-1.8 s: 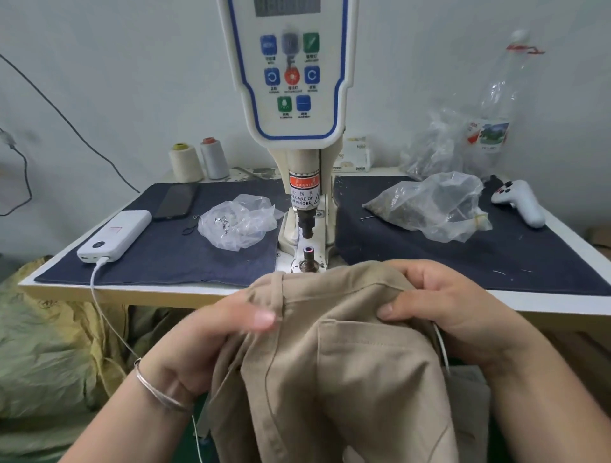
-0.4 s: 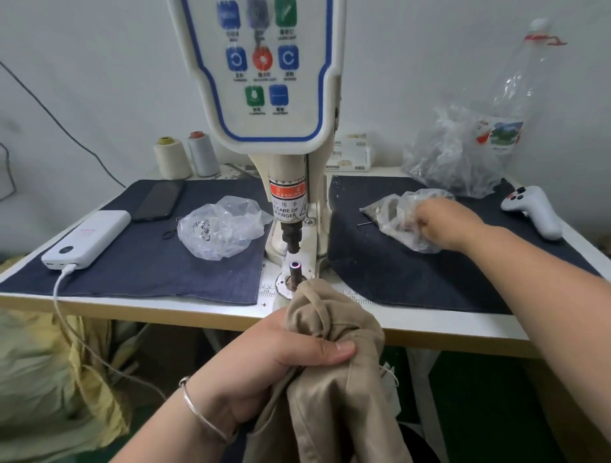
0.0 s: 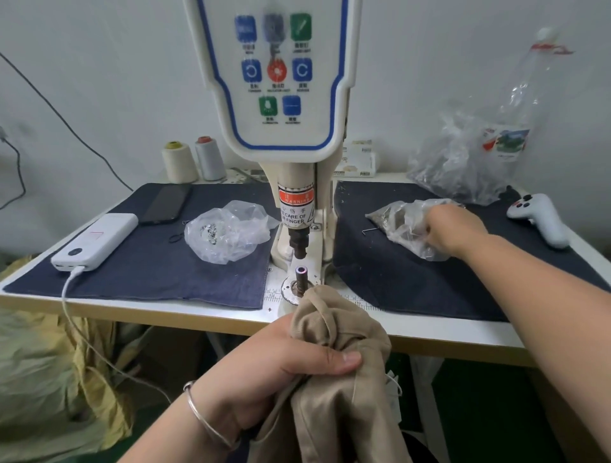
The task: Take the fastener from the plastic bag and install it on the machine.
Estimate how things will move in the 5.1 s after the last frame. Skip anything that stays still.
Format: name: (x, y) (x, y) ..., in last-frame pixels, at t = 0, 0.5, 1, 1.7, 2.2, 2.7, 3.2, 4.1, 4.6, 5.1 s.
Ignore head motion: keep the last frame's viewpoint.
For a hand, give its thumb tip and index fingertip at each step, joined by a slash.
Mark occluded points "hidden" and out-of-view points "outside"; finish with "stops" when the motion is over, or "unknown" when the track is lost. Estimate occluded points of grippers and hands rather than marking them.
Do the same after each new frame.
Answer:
khaki pants: (334, 387) (333, 396) (316, 419) (262, 433) (263, 424) stops
small brass rivet cap: hidden hidden hidden (336, 274) (327, 273) (322, 272) (312, 268) (303, 260) (301, 259) hidden
left hand: (357, 365)/(369, 327) (355, 374)/(376, 330) (339, 387)/(365, 345) (283, 378)/(302, 335) (276, 371)/(296, 331) (280, 369)/(301, 335) stops
right hand: (428, 243)/(423, 226) (438, 230)/(424, 233) (448, 221)/(443, 220) (340, 273)/(339, 267) (336, 278)/(329, 267) (328, 278)/(323, 269) (316, 269)/(317, 262) (303, 261)/(310, 254) (305, 261)/(315, 252) (311, 258)/(319, 250)

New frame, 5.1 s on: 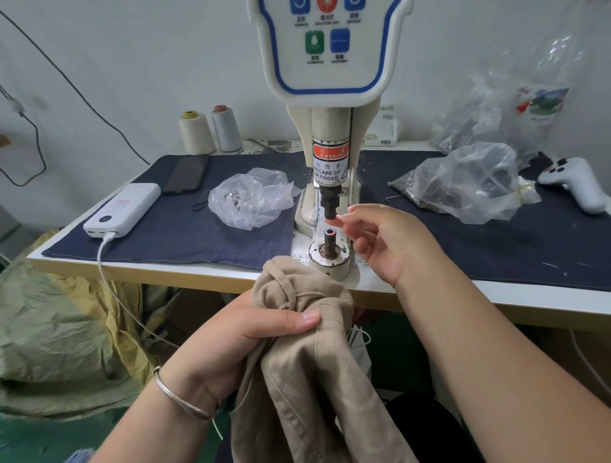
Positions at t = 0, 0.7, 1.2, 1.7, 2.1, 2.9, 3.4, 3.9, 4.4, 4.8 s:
khaki pants: (309, 366) (311, 367) (307, 368) (296, 359) (231, 351) (189, 310) (194, 313) stops
left hand: (320, 322)/(337, 288) (318, 321)/(336, 288) (314, 321)/(335, 288) (297, 309)/(311, 277) (226, 291)/(252, 268) (191, 264)/(219, 254) (198, 263)/(222, 253) stops
right hand: (341, 219)/(350, 211) (353, 224)/(354, 214) (351, 222)/(357, 215) (369, 231)/(365, 226) (250, 225)/(227, 222) (243, 202)/(238, 199) stops

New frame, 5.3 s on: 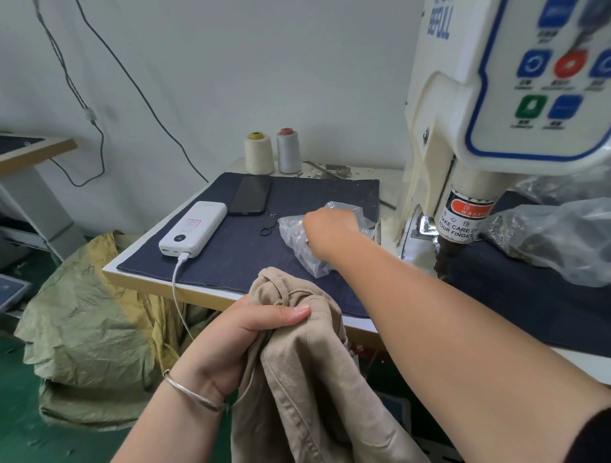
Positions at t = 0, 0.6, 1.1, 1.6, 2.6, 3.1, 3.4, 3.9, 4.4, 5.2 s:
khaki pants: (307, 370) (309, 375) (308, 375) (309, 375) (310, 380) (338, 410) (384, 422) (392, 415) (389, 413) (396, 416)
small silver rivet tack: hidden hidden hidden hidden hidden (369, 304) (593, 390) (479, 281) (449, 279) (446, 283)
left hand: (309, 314)/(326, 304) (313, 316)/(329, 306) (313, 317)/(327, 306) (311, 314)/(328, 302) (313, 318)/(329, 306) (354, 338)/(362, 314) (390, 353)/(400, 331) (398, 352)/(406, 334) (393, 349)/(403, 332) (415, 355)/(403, 332)
right hand: (322, 231)/(314, 232) (328, 235)/(318, 234) (330, 232)/(320, 232) (334, 234)/(327, 237) (342, 227)/(332, 230) (345, 290)/(344, 298) (544, 372)/(516, 365) (462, 278)/(457, 281) (437, 272)/(438, 279) (432, 274)/(436, 281)

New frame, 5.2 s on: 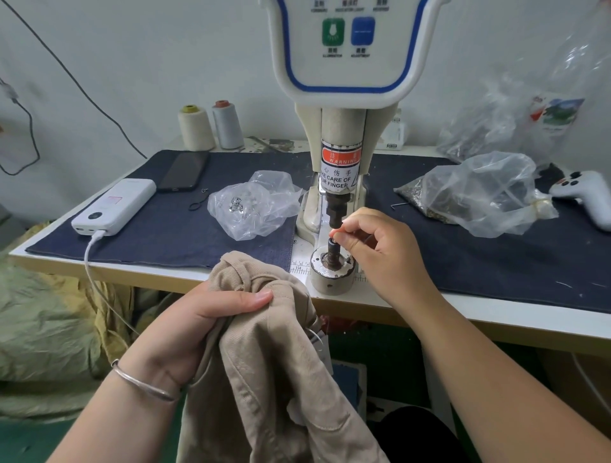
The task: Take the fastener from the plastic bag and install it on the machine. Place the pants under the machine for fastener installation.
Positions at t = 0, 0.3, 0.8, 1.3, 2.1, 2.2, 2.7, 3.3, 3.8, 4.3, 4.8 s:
khaki pants: (267, 361) (267, 362) (266, 362) (281, 396) (375, 412) (378, 415) (356, 333) (349, 326) stops
left hand: (279, 301)/(293, 287) (274, 303)/(291, 289) (278, 307)/(292, 290) (295, 377)/(328, 314) (318, 316)/(330, 329) (318, 322)/(327, 329) (295, 223)/(294, 245) (308, 211)/(302, 245) (320, 224)/(306, 246) (315, 225)/(318, 244) (313, 228)/(301, 248)
right hand: (333, 232)/(338, 238) (334, 232)/(335, 237) (366, 232)/(357, 231) outside/(344, 296) (455, 419)/(402, 371) (469, 406)/(438, 375) (379, 231)/(376, 233) (364, 211)/(373, 233) (378, 244)/(370, 250) (373, 228)/(362, 238) (364, 232)/(365, 244)

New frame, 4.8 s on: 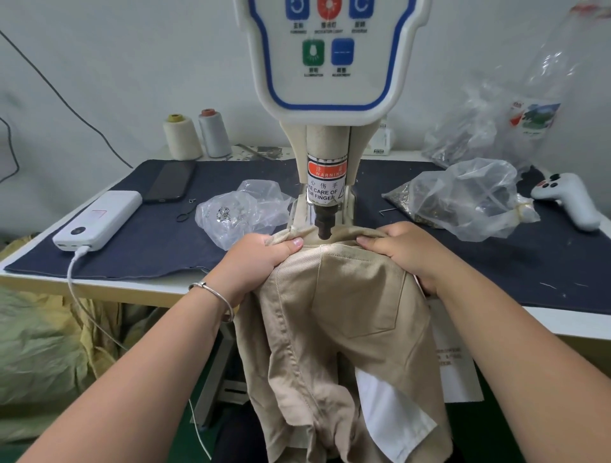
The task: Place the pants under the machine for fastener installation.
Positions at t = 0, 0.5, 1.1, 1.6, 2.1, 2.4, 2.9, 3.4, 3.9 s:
left hand: (303, 238)/(291, 257) (305, 243)/(292, 259) (303, 248)/(288, 268) (304, 248)/(290, 268) (304, 252)/(288, 273) (307, 250)/(294, 268) (306, 249)/(299, 263) (305, 248)/(296, 264) (309, 243)/(298, 262)
right hand: (353, 240)/(355, 252) (357, 245)/(376, 259) (354, 248)/(366, 256) (359, 245)/(372, 257) (360, 246)/(374, 257) (361, 246)/(375, 257) (361, 245)/(373, 257) (360, 246)/(375, 259) (360, 237)/(379, 254)

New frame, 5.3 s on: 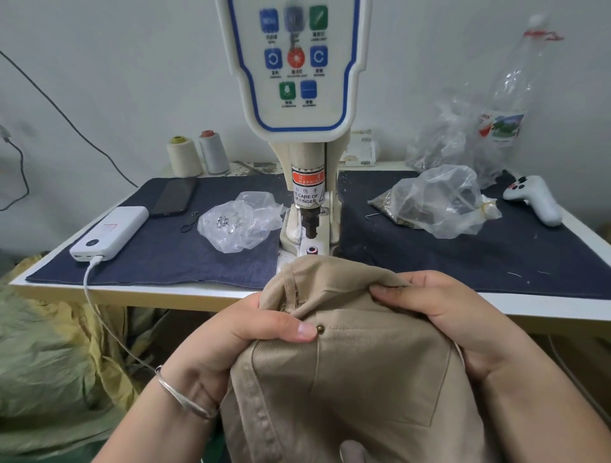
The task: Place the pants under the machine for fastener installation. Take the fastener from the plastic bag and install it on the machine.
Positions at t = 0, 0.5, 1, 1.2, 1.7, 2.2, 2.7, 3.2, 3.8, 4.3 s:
khaki pants: (348, 368) (347, 374) (345, 393) (343, 389) (344, 380) (348, 371) (324, 380) (316, 357) (309, 352) (312, 365)
small brass rivet cap: (320, 328) (297, 356) hidden hidden hidden hidden hidden hidden hidden hidden
left hand: (313, 338)/(340, 298) (297, 305)/(318, 296) (336, 362)/(343, 361) (318, 347)/(348, 337) (323, 375)/(307, 366) (318, 342)/(356, 297) (343, 342)/(344, 347) (335, 356)/(339, 351) (324, 351)/(334, 345) (325, 358)/(337, 349)
right hand: (372, 295)/(353, 304) (349, 301)/(327, 305) (328, 343)/(339, 343) (395, 401)/(371, 361) (374, 327)/(366, 310) (375, 311)/(362, 292) (473, 217)/(451, 212) (419, 221)/(425, 218) (419, 225)/(424, 217) (432, 212)/(440, 217)

